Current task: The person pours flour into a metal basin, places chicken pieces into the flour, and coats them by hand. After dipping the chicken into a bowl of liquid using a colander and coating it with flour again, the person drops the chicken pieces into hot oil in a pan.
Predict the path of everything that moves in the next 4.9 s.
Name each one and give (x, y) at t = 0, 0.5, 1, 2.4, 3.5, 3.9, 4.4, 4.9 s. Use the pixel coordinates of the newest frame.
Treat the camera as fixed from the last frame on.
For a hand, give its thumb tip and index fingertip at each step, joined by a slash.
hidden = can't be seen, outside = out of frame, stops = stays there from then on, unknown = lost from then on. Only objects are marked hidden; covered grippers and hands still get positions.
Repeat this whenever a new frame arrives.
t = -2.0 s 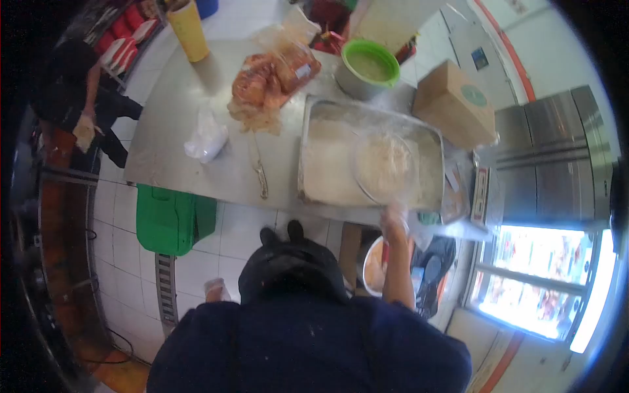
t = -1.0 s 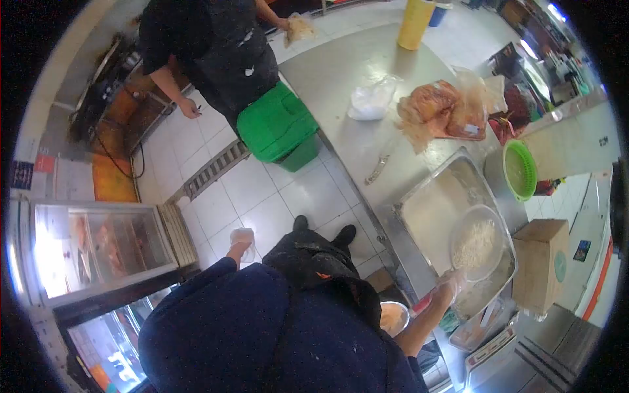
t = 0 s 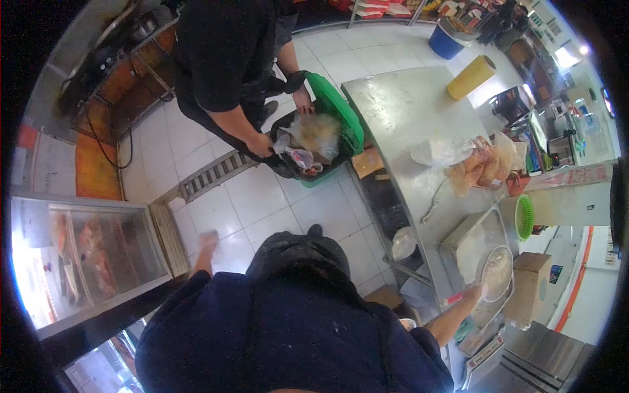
round sieve with red handle: (496, 273) (498, 242) (322, 161) (393, 213) hidden hidden hidden hidden
green trash bin lid: (336, 108) (336, 108) (344, 117) (311, 146) stops
left hand: (215, 237)/(214, 240) (247, 203)/(247, 204) (328, 77)/(316, 80) (288, 185)/(277, 181) (473, 223)/(463, 219) (479, 220)/(466, 217) (522, 217)/(507, 199) (489, 265)/(488, 262)
right hand: (481, 281)/(478, 282) (484, 276)/(476, 282) (327, 196)/(332, 194) (387, 222)/(383, 225) (489, 314)/(488, 318) (491, 314)/(488, 319) (486, 262)/(491, 253) (535, 267)/(537, 247)

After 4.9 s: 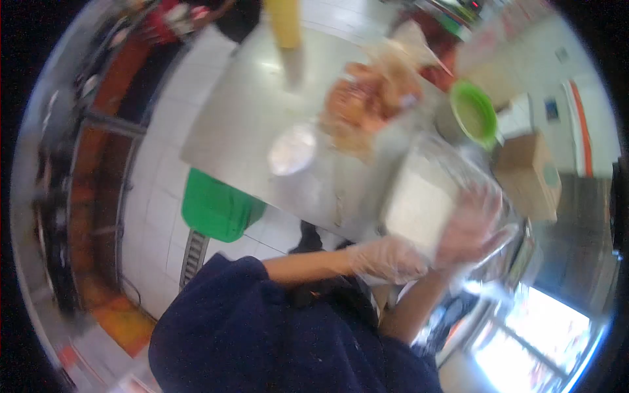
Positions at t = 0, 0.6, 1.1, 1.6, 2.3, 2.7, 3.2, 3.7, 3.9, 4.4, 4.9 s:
plastic bag of flour: (293, 149) (293, 149) (293, 149) (293, 149) (295, 146) (309, 128) (500, 218) (483, 198) (493, 213) (482, 216) (492, 219)
left hand: (415, 272)/(414, 266) (428, 268)/(421, 264) (427, 167)/(439, 146) (433, 200)/(408, 195) (292, 143)/(283, 142) (296, 134)/(290, 135) (519, 194)/(528, 200) (487, 201)/(481, 203) (465, 193)/(454, 193) (448, 185)/(439, 179) (457, 184)/(447, 179)
right hand: (505, 241)/(499, 195) (511, 229)/(494, 172) (453, 241)/(446, 234) (452, 210)/(449, 210) (444, 229)/(452, 220) (436, 226)/(440, 213) (503, 205)/(472, 194) (492, 222)/(490, 207) (507, 233)/(524, 211) (501, 235)/(522, 214) (510, 236)/(527, 223)

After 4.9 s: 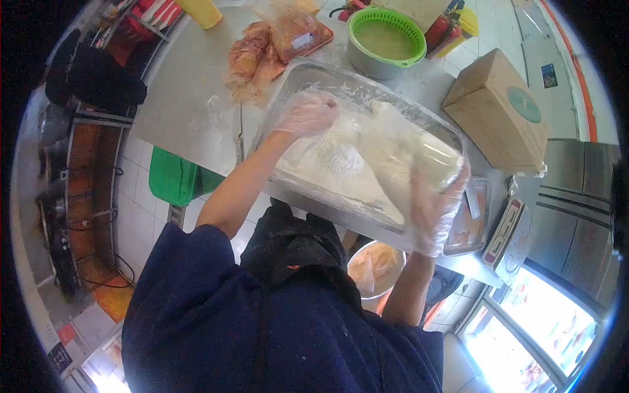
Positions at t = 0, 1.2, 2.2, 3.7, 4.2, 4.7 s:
plastic bag of flour: (405, 154) (164, 98) (165, 79) stops
large knife with wooden handle: (473, 200) (473, 200) (473, 200) (435, 63) hidden hidden
clear plastic bag of chicken: (295, 32) (295, 32) (290, 28) (280, 14) (279, 16) (276, 27)
left hand: (336, 110)/(330, 109) (137, 96)/(145, 87) (268, 4)/outside outside outside outside
right hand: (416, 168)/(451, 147) (187, 105)/(176, 109) (461, 69)/(461, 65) (430, 77)/(438, 100) (472, 147)/(474, 143) (268, 30)/(273, 31)

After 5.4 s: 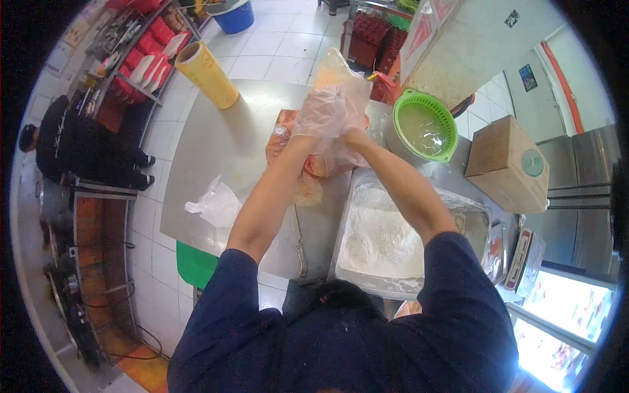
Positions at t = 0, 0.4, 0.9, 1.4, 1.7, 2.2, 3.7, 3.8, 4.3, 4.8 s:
clear plastic bag of chicken: (339, 138) (324, 136) (341, 141) (334, 136) (331, 137) (319, 141) (429, 219) (429, 219) (439, 230) (235, 306)
raw chicken piece: hidden (432, 281) (397, 218) (397, 218) (397, 218) (397, 218) hidden hidden hidden hidden
raw chicken piece: hidden hidden hidden hidden (400, 205) (342, 223) hidden hidden hidden hidden
left hand: (339, 106)/(337, 96) (309, 96)/(293, 100) (357, 137)/(347, 123) (335, 100)/(330, 102) (326, 100)/(331, 100) (344, 112)/(336, 103) (428, 194)/(413, 191) (444, 194)/(431, 192) (487, 232)/(468, 210) (227, 335)/(240, 314)
right hand: (326, 128)/(328, 119) (428, 233)/(431, 199) (333, 155)/(336, 146) (330, 137)/(332, 129) (395, 190)/(396, 197) (310, 146)/(312, 143) (441, 241)/(429, 225) (448, 235)/(437, 222) (447, 216)/(447, 204) (237, 344)/(229, 338)

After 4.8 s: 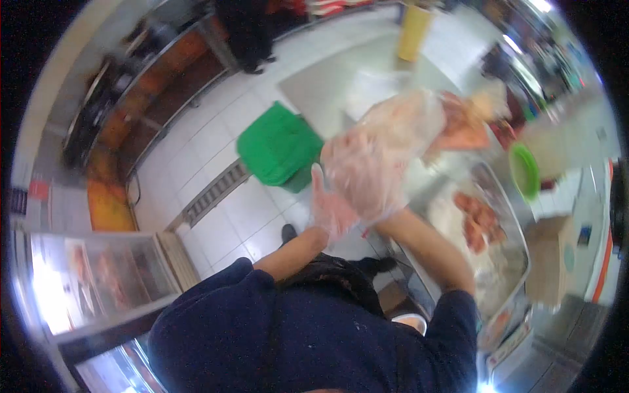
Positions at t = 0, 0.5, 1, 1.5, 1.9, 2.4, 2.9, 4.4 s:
green trash bin lid: (276, 144) (276, 144) (273, 136) (294, 126) stops
small metal knife: (397, 182) (397, 182) (397, 182) (397, 182) (397, 182) (397, 182) (408, 181) (479, 100)
clear plastic bag of chicken: (403, 128) (217, 177) hidden hidden hidden hidden hidden hidden
tied plastic bag of chicken: (450, 116) (450, 116) (450, 116) (450, 116) (450, 116) (450, 116) (436, 116) (483, 114)
stained plastic bag with label: (426, 144) (426, 144) (426, 144) (429, 128) (485, 100) (469, 104) (439, 84) (439, 84)
left hand: (319, 169)/(350, 164) (218, 195)/(224, 195) (266, 175)/(265, 173) (370, 155)/(364, 154) (488, 82)/(487, 78) (472, 85)/(468, 84) (426, 113)/(420, 114) (484, 109)/(486, 104)
right hand: (336, 177)/(336, 165) (209, 202)/(209, 202) (332, 185)/(335, 184) (445, 128)/(448, 126) (500, 92)/(494, 94) (490, 125)/(487, 124) (406, 174)/(405, 180) (490, 114)/(490, 120)

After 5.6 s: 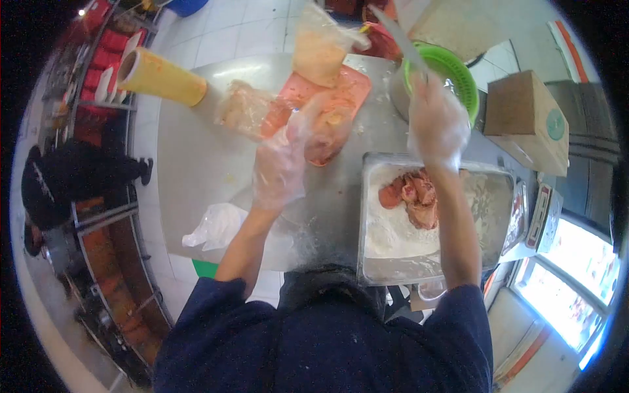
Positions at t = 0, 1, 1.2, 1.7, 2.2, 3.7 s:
small metal knife: (405, 47) (371, 117) (371, 117) hidden hidden hidden
tied plastic bag of chicken: (322, 130) (324, 125) (310, 111) (318, 125) (386, 179) (501, 233)
left hand: (301, 123)/(306, 134) (269, 82)/(286, 84) (284, 96)/(278, 99) (297, 137)/(305, 124) (329, 181)/(334, 153) (500, 223)/(505, 202)
right hand: (418, 85)/(424, 95) (325, 165)/(329, 165) (304, 143)/(303, 146) (326, 125)/(329, 121) (451, 175)/(433, 169) (480, 216)/(473, 206)

